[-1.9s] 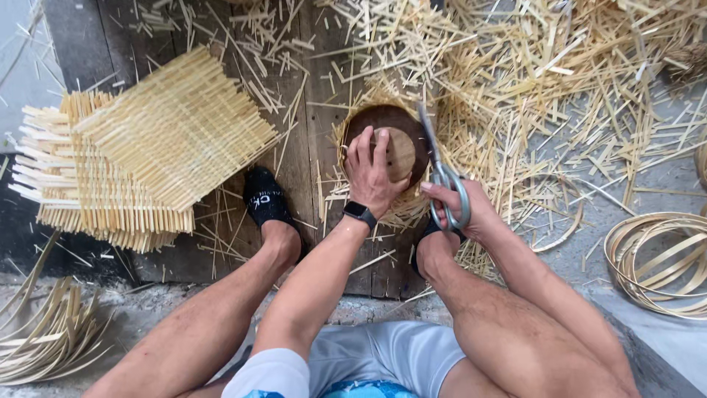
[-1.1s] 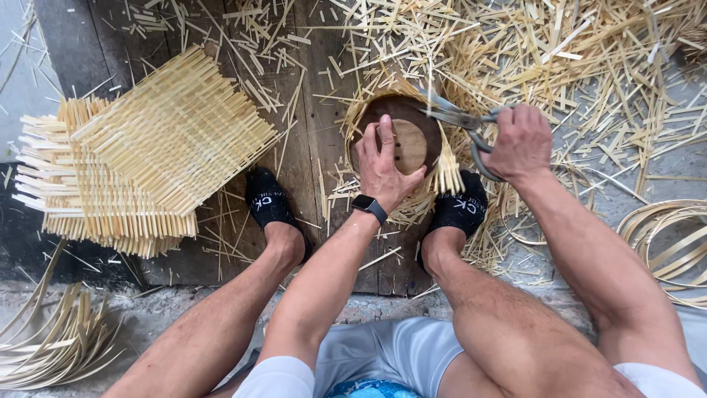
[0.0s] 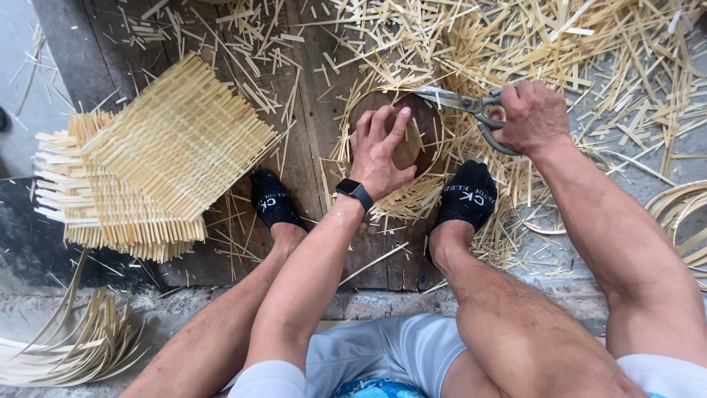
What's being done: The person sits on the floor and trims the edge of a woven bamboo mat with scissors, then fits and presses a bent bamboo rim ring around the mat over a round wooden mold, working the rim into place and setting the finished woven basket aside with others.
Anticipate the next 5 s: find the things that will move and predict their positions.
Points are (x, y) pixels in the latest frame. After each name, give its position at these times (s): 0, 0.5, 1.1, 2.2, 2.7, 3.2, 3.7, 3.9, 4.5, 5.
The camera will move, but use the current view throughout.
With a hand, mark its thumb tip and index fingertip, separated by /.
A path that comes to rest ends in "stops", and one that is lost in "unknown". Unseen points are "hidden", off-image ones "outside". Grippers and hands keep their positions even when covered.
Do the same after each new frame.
large metal scissors: (472, 105) (463, 102) (472, 106) (464, 102) (472, 103) (453, 100) (524, 75) stops
round wooden mold: (395, 135) (399, 134) (390, 132) (392, 130) (396, 132) (396, 138) (400, 152) (396, 154) (400, 152) (400, 148)
round woven bamboo basket: (393, 136) (394, 135) (386, 130) (391, 128) (394, 132) (395, 138) (399, 152) (397, 154) (401, 152) (399, 148)
left hand: (413, 173)/(412, 111) (419, 167)/(407, 107) (415, 170)/(390, 104) (413, 165)/(395, 99) (407, 173)/(421, 113) (411, 173)/(427, 122) (396, 130)/(370, 102) (371, 100)/(361, 98) (389, 96)/(382, 92) (359, 149)/(356, 148)
right hand: (487, 109)/(510, 103) (484, 114)/(510, 96) (497, 106)/(514, 109) (495, 103)/(508, 105) (490, 109)/(512, 103) (474, 112)/(501, 98) (510, 115)/(538, 91) (439, 147)/(445, 139) (441, 142)/(446, 141) (442, 147)/(446, 147)

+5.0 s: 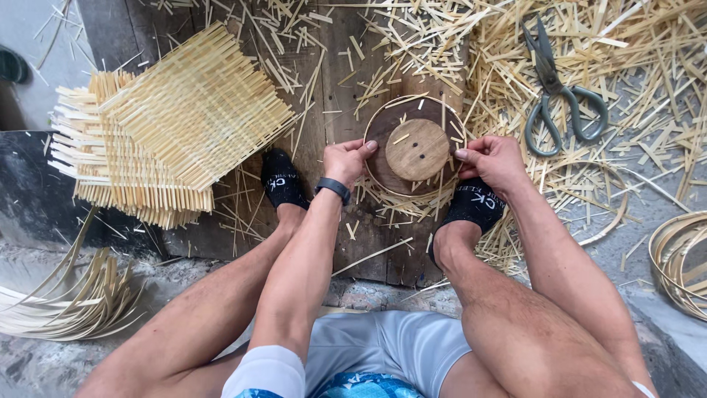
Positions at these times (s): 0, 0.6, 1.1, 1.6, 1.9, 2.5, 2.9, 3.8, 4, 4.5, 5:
round wooden mold: (415, 147) (413, 123) (462, 133) (533, 139) (456, 127) (408, 108) hidden hidden hidden hidden hidden
round woven bamboo basket: (415, 147) (405, 124) (405, 112) outside outside hidden hidden hidden hidden hidden hidden
woven bamboo mat: (199, 107) (199, 107) (199, 107) (199, 107) (199, 107) (191, 97) (354, 108) (402, 136) stops
bamboo rim ring: (579, 202) (579, 202) (579, 202) (579, 202) (579, 202) (579, 202) (579, 202) (579, 202) (581, 224) (585, 335) (436, 223)
left hand: (374, 143)/(371, 142) (381, 142)/(381, 139) (362, 92)/(364, 88) outside (424, 107)/(422, 111) (256, 146)/(231, 89) (355, 160)/(388, 136) (340, 139)/(312, 120) (303, 123)/(274, 109) (466, 103)/(477, 135) (344, 91)/(384, 131)
right hand: (459, 151)/(462, 151) (448, 143)/(451, 143) (482, 143)/(460, 119) (558, 157)/(535, 131) (505, 129)/(458, 125) (453, 130)/(447, 130) (490, 112)/(463, 111) (613, 195)/(641, 203) (580, 246)/(586, 253) (533, 188)/(543, 186) (376, 146)/(394, 114)

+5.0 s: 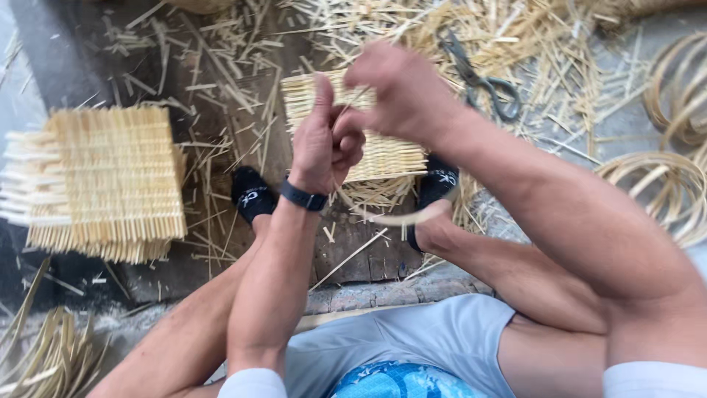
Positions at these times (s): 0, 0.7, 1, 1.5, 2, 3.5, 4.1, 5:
woven bamboo mat: (359, 127) (359, 127) (359, 127) (359, 127) (359, 127) (356, 115) (362, 115) (363, 101)
bamboo rim ring: (398, 164) (346, 137) (343, 109) (355, 121) (355, 122) (358, 121) (357, 116) (365, 101)
left hand: (304, 84)/(342, 117) (289, 80)/(284, 110) (295, 103)/(298, 102) (312, 128)/(309, 121) (314, 128)/(307, 122) (356, 78)/(356, 67) (355, 80)/(357, 81) (363, 125)/(356, 115)
right hand: (339, 115)/(349, 85) (399, 61)/(398, 94) (399, 93)/(403, 88) (404, 113)/(406, 105) (405, 112)/(409, 102) (344, 187)/(357, 135) (345, 148)/(349, 117) (548, 103)/(564, 109)

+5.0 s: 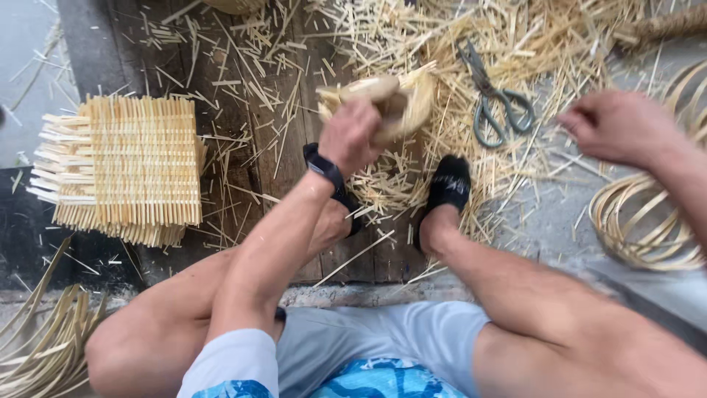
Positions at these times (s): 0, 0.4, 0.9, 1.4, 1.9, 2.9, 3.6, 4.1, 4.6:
large metal scissors: (487, 90) (485, 92) (486, 141) (448, 118) (433, 114) (437, 113) (427, 111) stops
round wooden mold: (381, 108) (373, 120) (380, 130) (382, 132) (384, 137) (377, 139) stops
woven bamboo mat: (381, 108) (375, 122) (380, 133) (382, 134) (382, 138) (372, 140) (371, 135) (374, 134) (376, 140)
bamboo rim ring: (383, 108) (374, 122) (378, 132) (381, 133) (382, 137) (374, 139) stops
left hand: (379, 131)/(372, 121) (403, 143)/(363, 98) (393, 160)/(403, 109) (400, 157)/(375, 104) (390, 172)/(400, 114) (378, 178)/(403, 129) (390, 172)/(390, 118) (388, 183)/(391, 119) (378, 178)/(388, 121)
right hand: (563, 121)/(579, 128) (486, 131)/(513, 101) (478, 167)/(501, 162) (464, 129)/(479, 128) (454, 136)/(476, 120) (456, 123)/(473, 118) (449, 122)/(470, 118) stops

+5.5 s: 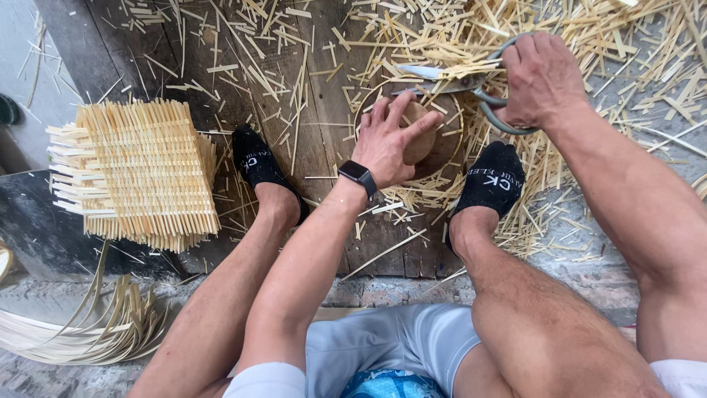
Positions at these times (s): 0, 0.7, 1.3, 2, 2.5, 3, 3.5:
large metal scissors: (473, 81) (573, 26) stops
round wooden mold: (411, 130) (415, 129) (420, 129) (417, 113) (415, 101) (441, 118) (552, 111)
woven bamboo mat: (411, 130) (415, 128) (420, 128) (418, 113) (413, 101) (423, 100) outside
bamboo rim ring: (411, 130) (415, 128) (420, 128) (418, 113) (413, 101) (426, 102) outside
left hand: (403, 169)/(442, 116) (386, 81)/(372, 79) (402, 78)/(391, 77) (366, 131)/(368, 123) (387, 140)/(387, 129) (403, 98)/(404, 78) (324, 11)/(316, 11)
right hand: (496, 100)/(533, 70) (498, 105)/(510, 88) (460, 104)/(469, 100) (466, 124)/(467, 120) (461, 118)/(465, 109) (448, 144)/(445, 102) (593, 132)/(561, 104)

